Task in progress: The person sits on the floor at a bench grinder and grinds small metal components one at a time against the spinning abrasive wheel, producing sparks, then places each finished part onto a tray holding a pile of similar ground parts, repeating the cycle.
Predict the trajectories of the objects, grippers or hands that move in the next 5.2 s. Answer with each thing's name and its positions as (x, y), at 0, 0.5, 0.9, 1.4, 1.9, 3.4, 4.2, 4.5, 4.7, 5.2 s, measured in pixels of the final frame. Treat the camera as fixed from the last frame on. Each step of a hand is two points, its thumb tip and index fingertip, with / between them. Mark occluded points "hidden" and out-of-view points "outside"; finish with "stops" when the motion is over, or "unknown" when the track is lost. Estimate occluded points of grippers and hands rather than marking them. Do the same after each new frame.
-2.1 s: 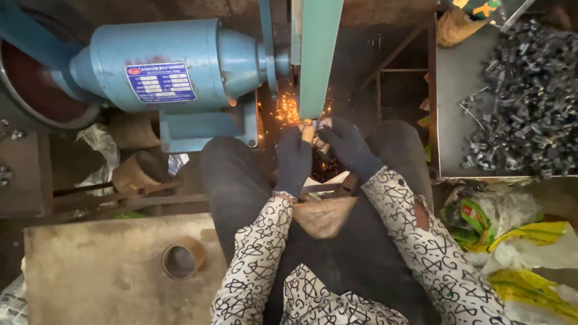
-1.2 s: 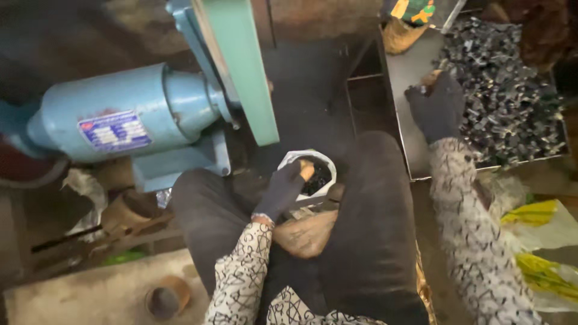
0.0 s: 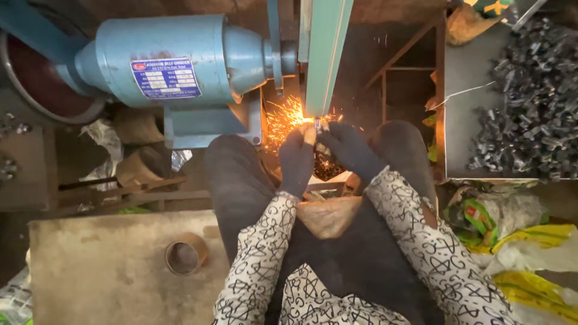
small metal component: hidden hidden hidden hidden hidden hidden (465, 112) (379, 140) (333, 149) (322, 136)
left hand: (311, 131)/(309, 127) (316, 136)/(315, 133) (318, 141)/(316, 129) (312, 136)/(320, 133) (319, 130)/(320, 125) (330, 168)/(325, 154) (342, 170)/(334, 158) (331, 144)/(348, 151) (319, 139)/(323, 132) (315, 142)/(323, 136)
right hand: (320, 135)/(325, 142) (327, 134)/(324, 132) (331, 129)/(323, 125) (328, 139)/(323, 135) (334, 128)/(332, 130) (416, 134)/(430, 116) (458, 117)/(474, 112) (393, 147)/(387, 126) (340, 149)/(337, 136) (322, 152)/(314, 149)

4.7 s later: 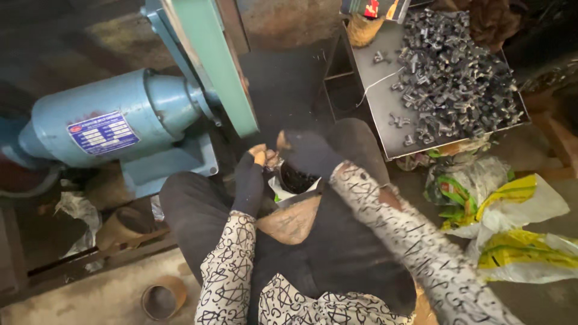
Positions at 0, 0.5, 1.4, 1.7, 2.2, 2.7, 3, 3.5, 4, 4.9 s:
small metal component: (275, 158) (261, 149) (257, 140) (265, 136) (263, 147) (258, 139) (267, 137) (264, 153) (258, 137) hidden
left hand: (261, 152)/(266, 145) (255, 154)/(263, 148) (253, 149)/(253, 144) (262, 146)/(268, 151) (256, 149)/(261, 141) (253, 149)/(256, 150) (260, 146)/(262, 142) (260, 156)/(258, 146) (248, 143)/(248, 142) (294, 169)/(288, 161)
right hand: (279, 155)/(273, 144) (265, 162)/(258, 162) (262, 150)/(260, 141) (270, 139)/(271, 144) (271, 152)/(270, 152) (262, 139)/(265, 138) (274, 138)/(273, 143) (272, 163)/(269, 161) (262, 142)/(261, 145) (373, 85)/(383, 79)

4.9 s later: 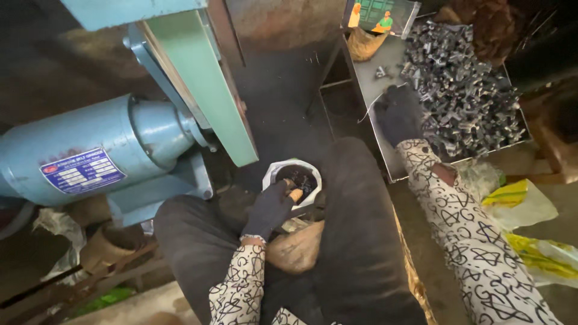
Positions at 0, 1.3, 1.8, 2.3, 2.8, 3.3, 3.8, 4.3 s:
small metal component: (383, 101) (257, 173) (259, 166) (263, 160) (266, 174) (257, 162) (273, 168) (260, 174)
left hand: (296, 193)/(289, 182) (253, 181)/(257, 172) (253, 171)/(252, 171) (261, 170)/(266, 171) (257, 179)/(260, 168) (249, 167)/(255, 164) (259, 172)/(269, 168) (253, 181)/(247, 171)
right hand: (377, 101)/(388, 95) (261, 184)/(256, 188) (262, 174)/(263, 175) (268, 164)/(263, 166) (272, 180)/(271, 176) (264, 164)/(268, 164) (281, 173)/(276, 164) (266, 176)/(264, 180)

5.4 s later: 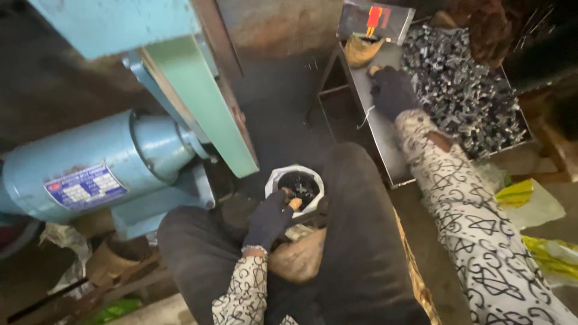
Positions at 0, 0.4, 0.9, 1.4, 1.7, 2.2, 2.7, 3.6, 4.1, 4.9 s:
small metal component: (372, 74) (297, 157) (262, 190) (260, 170) (262, 175) (267, 166) (260, 174) (269, 180) (260, 167) hidden
left hand: (296, 203)/(289, 192) (268, 180)/(284, 176) (252, 191)/(255, 182) (253, 182)/(255, 179) (255, 186)/(258, 180) (262, 181)/(262, 176) (254, 181)/(259, 175) (259, 184)/(261, 177) (250, 179)/(252, 179) (295, 204)/(286, 194)
right hand: (370, 83)/(371, 76) (314, 155)/(297, 150) (264, 212)/(261, 210) (264, 181)/(267, 187) (264, 185)/(262, 180) (272, 176)/(268, 174) (268, 181)/(267, 184) (277, 194)/(270, 175) (264, 174)/(262, 178) (392, 103)/(404, 92)

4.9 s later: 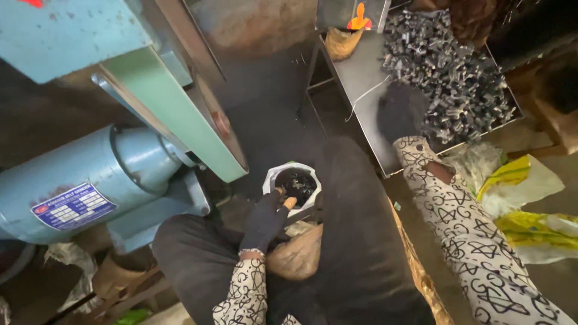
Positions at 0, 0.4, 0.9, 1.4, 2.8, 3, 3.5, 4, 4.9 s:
small metal component: hidden (309, 159) (250, 200) (247, 176) (255, 196) (255, 195) (248, 181) (256, 172) (246, 174)
left hand: (291, 202)/(282, 192) (271, 184)/(287, 183) (237, 194)/(240, 184) (244, 186)/(247, 182) (257, 203)/(245, 186) (257, 203)/(248, 188) (245, 187)/(250, 181) (250, 178)/(255, 180) (242, 185)/(242, 184)
right hand: (379, 92)/(390, 80) (319, 165)/(313, 146) (257, 215)/(259, 216) (254, 186)/(255, 183) (266, 198)/(256, 190) (267, 197)/(259, 189) (256, 185)/(256, 184) (264, 171)/(266, 173) (254, 179)/(253, 182)

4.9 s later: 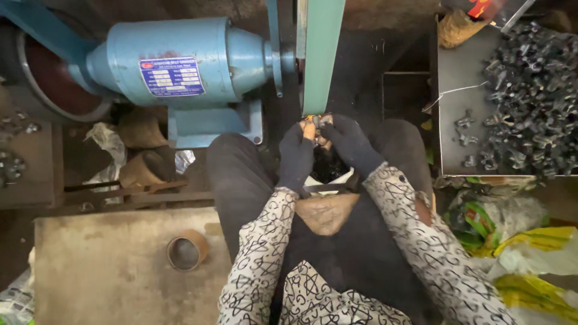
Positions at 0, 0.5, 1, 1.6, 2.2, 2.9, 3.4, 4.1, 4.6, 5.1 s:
small metal component: (464, 120) (464, 120) (465, 110) (314, 147) (316, 123) (324, 120) (322, 130) (328, 121) (326, 137) (320, 121)
left hand: (310, 128)/(308, 128) (312, 133)/(314, 125) (346, 164)/(340, 154) (306, 134)/(316, 128) (308, 129)/(311, 127) (320, 129)/(321, 130) (317, 133)/(322, 125) (321, 127)/(318, 124) (318, 137)/(316, 125) (312, 127)/(311, 130)
right hand: (322, 127)/(318, 131) (332, 120)/(328, 118) (458, 104)/(475, 101) (318, 156)/(314, 155) (316, 131)/(318, 135) (326, 125)/(319, 126) (327, 140)/(322, 139) (335, 124)/(332, 128) (329, 150)/(323, 138) (324, 127)/(322, 131)

